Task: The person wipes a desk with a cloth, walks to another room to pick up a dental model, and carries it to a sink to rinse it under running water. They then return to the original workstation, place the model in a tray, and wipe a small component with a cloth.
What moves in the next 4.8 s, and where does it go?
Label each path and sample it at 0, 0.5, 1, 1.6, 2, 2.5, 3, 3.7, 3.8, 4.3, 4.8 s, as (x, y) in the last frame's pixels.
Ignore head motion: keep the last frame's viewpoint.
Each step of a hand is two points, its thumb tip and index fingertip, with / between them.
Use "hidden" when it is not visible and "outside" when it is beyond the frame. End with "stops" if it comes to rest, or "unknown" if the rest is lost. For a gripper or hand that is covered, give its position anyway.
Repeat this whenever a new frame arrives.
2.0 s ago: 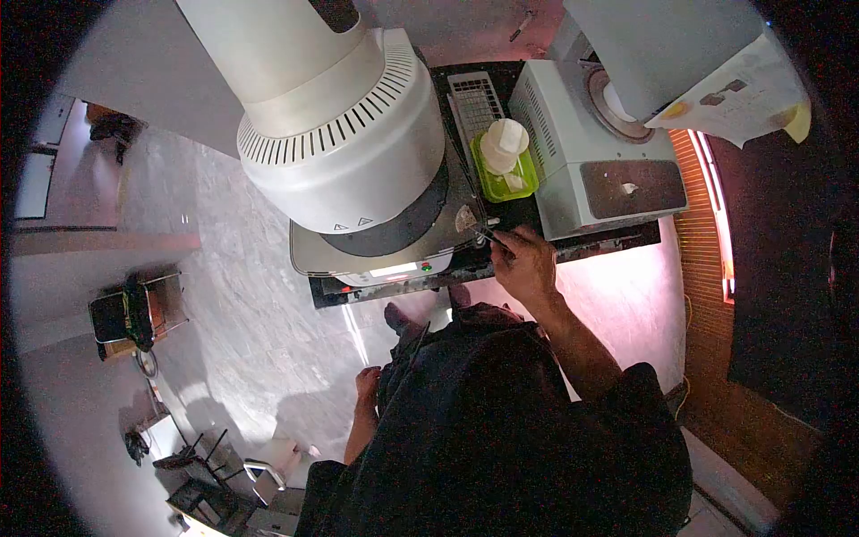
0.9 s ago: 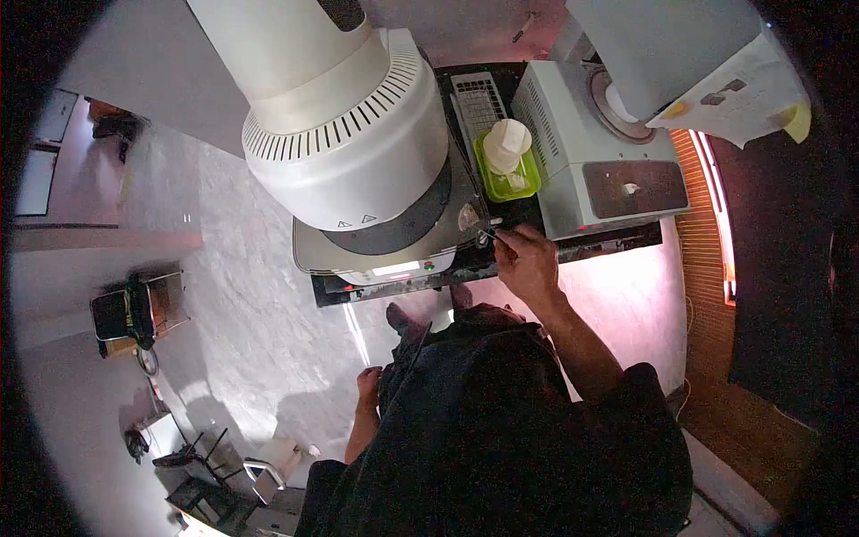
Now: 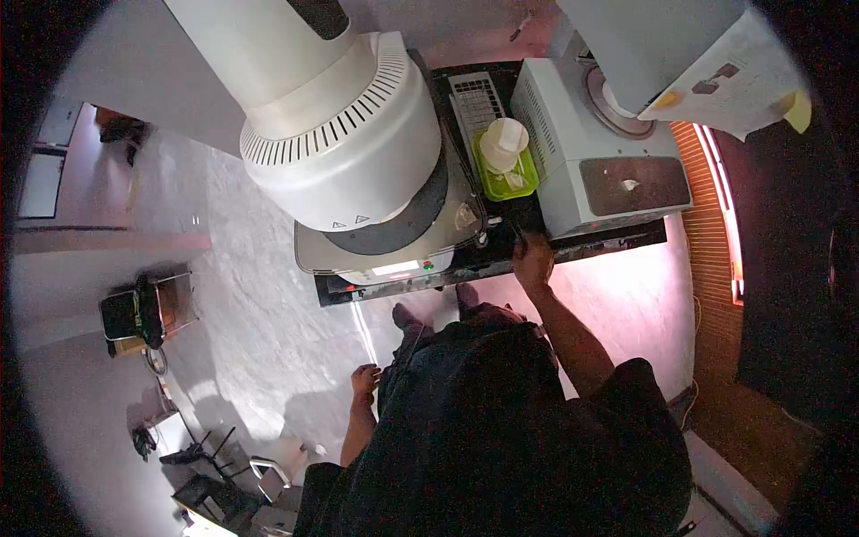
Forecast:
left hand: (373, 368)/(376, 363) (382, 391)/(384, 390) (340, 398)/(344, 397) (278, 413)/(281, 411) (273, 428)/(275, 428) (252, 442)/(255, 441) (208, 462)/(211, 460) (212, 508)/(214, 506) (212, 517)/(215, 515) (222, 534)/(225, 534) outside
right hand: (520, 242)/(525, 235) (505, 242)/(514, 239) (443, 294)/(443, 294) (279, 345)/(280, 336) (213, 318)/(214, 313) (156, 381)/(156, 378) (155, 413)/(155, 412) (170, 483)/(171, 483) (177, 491)/(179, 491) (212, 528)/(214, 530) (218, 533)/(219, 534)

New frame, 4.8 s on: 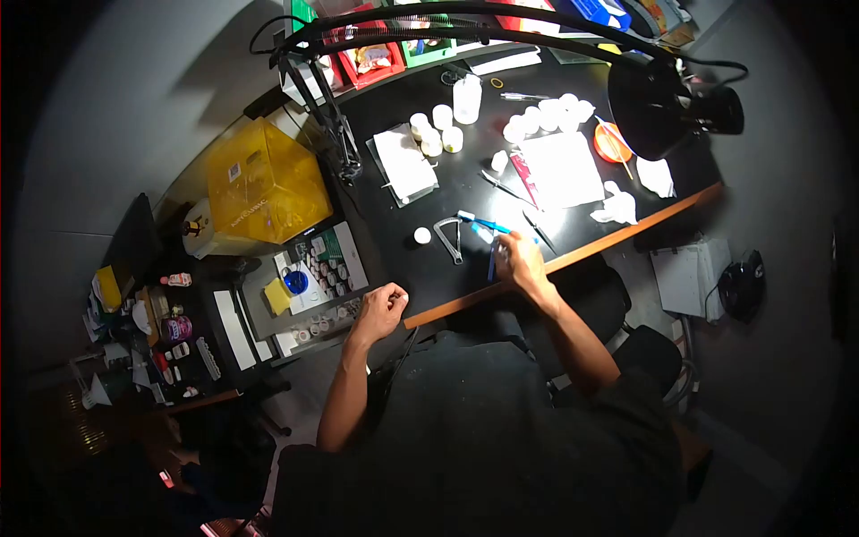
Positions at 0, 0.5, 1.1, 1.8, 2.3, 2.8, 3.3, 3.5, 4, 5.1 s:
syringe with teal tip: (486, 223) (461, 176) stops
dark blue pen: (482, 234) (482, 234) (449, 202) (472, 226) (470, 223) (459, 236) (457, 218) stops
light blue pen: (491, 262) (491, 262) (491, 262) (491, 262) (491, 262) (482, 233) (471, 212) stops
pointed metal tweezers: (507, 189) (507, 189) (507, 189) (491, 183) (484, 176) stops
black-handled sculpting tool: (540, 232) (540, 232) (540, 232) (540, 232) (540, 232) (540, 232) (533, 219) (538, 228) (523, 198) (523, 198)
metal caliper gauge: (448, 238) (448, 238) (445, 213) hidden hidden hidden (446, 205) stops
left hand: (405, 296)/(402, 299) (440, 250)/(436, 251) (465, 245)/(460, 234) (468, 195)/(466, 175) (459, 225)/(474, 211) (454, 226)/(465, 220) (446, 215)/(455, 205) (430, 237)/(423, 208) (424, 228)/(417, 206) (432, 267)/(433, 260)
right hand: (499, 251)/(498, 241) (476, 183)/(478, 179) (468, 202)/(473, 202) (508, 190)/(512, 190) (509, 230)/(517, 233) (500, 252)/(501, 253) (527, 234)/(530, 228) (557, 246)/(561, 241) (574, 213)/(582, 204) (594, 223)/(611, 210)

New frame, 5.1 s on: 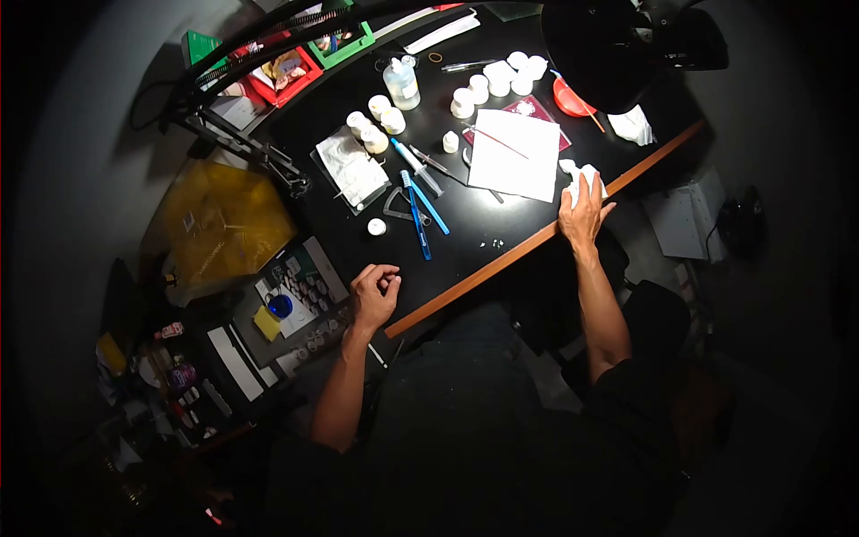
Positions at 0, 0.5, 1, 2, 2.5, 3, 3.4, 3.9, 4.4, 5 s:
white wiping cloth: (580, 179) (594, 177) (594, 177) (564, 200) (488, 239) (466, 264) (412, 298) (366, 318) (359, 305) hidden
white paper sheet: (514, 156) (515, 152) (520, 138) stops
gray cabinet drawer: (309, 356) (309, 356) (309, 356) (309, 356) (309, 356) (329, 343) (322, 339) (310, 339) hidden hidden
left hand: (396, 278)/(396, 270) (376, 284)/(375, 277) (375, 286)/(373, 279) (384, 296)/(383, 290) (357, 318)/(357, 312) (347, 338)/(365, 332) (322, 330)/(347, 316) (300, 345)/(306, 338) (332, 293)/(355, 272) (356, 286)/(361, 308)
right hand: (568, 193)/(585, 175) (550, 158)/(555, 158) (549, 127)/(554, 115) (561, 209)/(570, 186) (498, 257)/(487, 236) (478, 289)/(461, 264) (422, 324)/(405, 303) (369, 348)/(363, 342) (360, 316)/(356, 301) (482, 293)/(474, 290)

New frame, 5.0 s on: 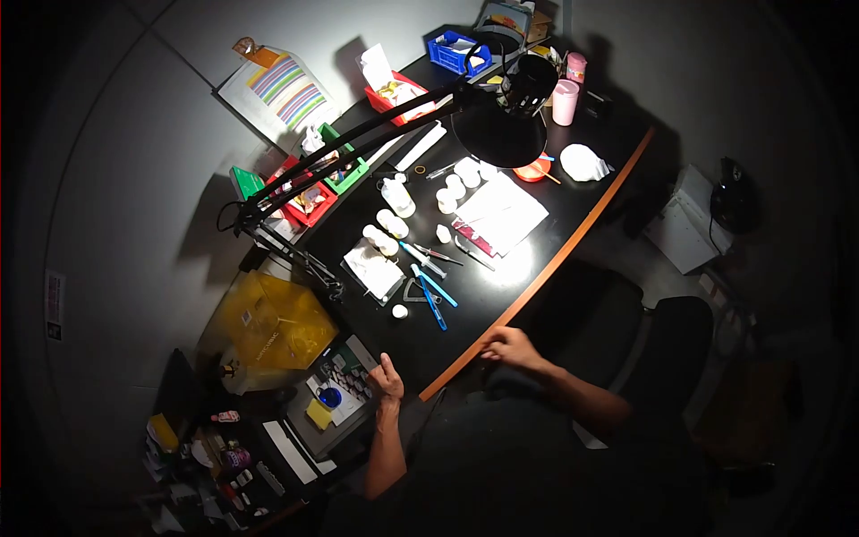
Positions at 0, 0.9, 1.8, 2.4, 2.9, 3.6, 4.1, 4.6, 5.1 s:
left hand: (386, 354)/(394, 374) (413, 351)/(410, 356) (433, 353)/(409, 337) (431, 356)/(414, 338) (582, 424)/(585, 408) (647, 512)/(645, 505) outside/(678, 531) outside unknown
right hand: (490, 343)/(483, 342) (517, 363)/(515, 359) (508, 349)/(507, 345) (519, 352)/(517, 347) (509, 376)/(514, 369) outside unknown

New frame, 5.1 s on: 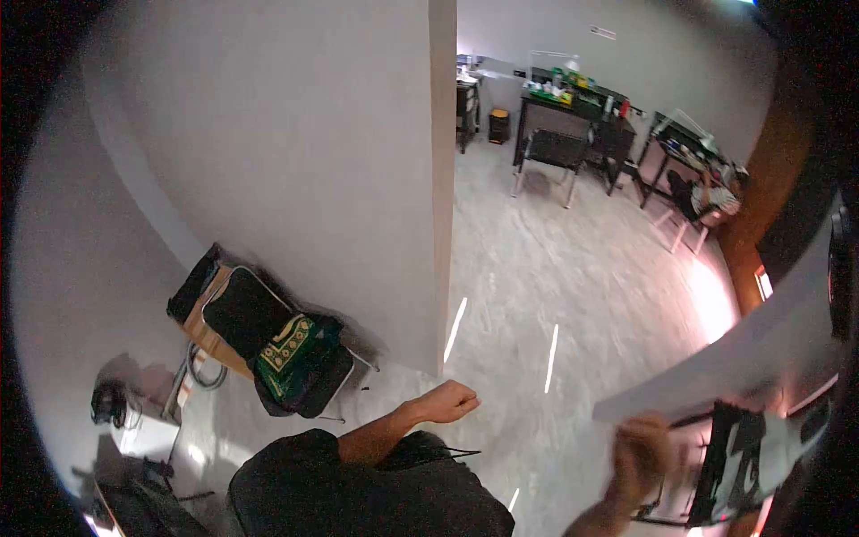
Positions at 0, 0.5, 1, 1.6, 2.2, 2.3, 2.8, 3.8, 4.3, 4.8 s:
left hand: (475, 406)/(463, 406) (583, 358)/(579, 354) (598, 300)/(595, 295) (633, 220)/(625, 230) (599, 185)/(592, 195) (579, 182)/(570, 190) (464, 226)/(459, 233) (450, 221)/(449, 226) (474, 241)/(469, 248) (467, 232)/(464, 235)
right hand: (607, 449)/(617, 439) (527, 318)/(527, 318) (591, 268)/(588, 265) (560, 237)/(557, 240) (529, 206)/(527, 211) (526, 192)/(524, 195) (497, 178)/(495, 182) (464, 100)/(460, 101) (463, 109)/(471, 113) (460, 111)/(466, 114)

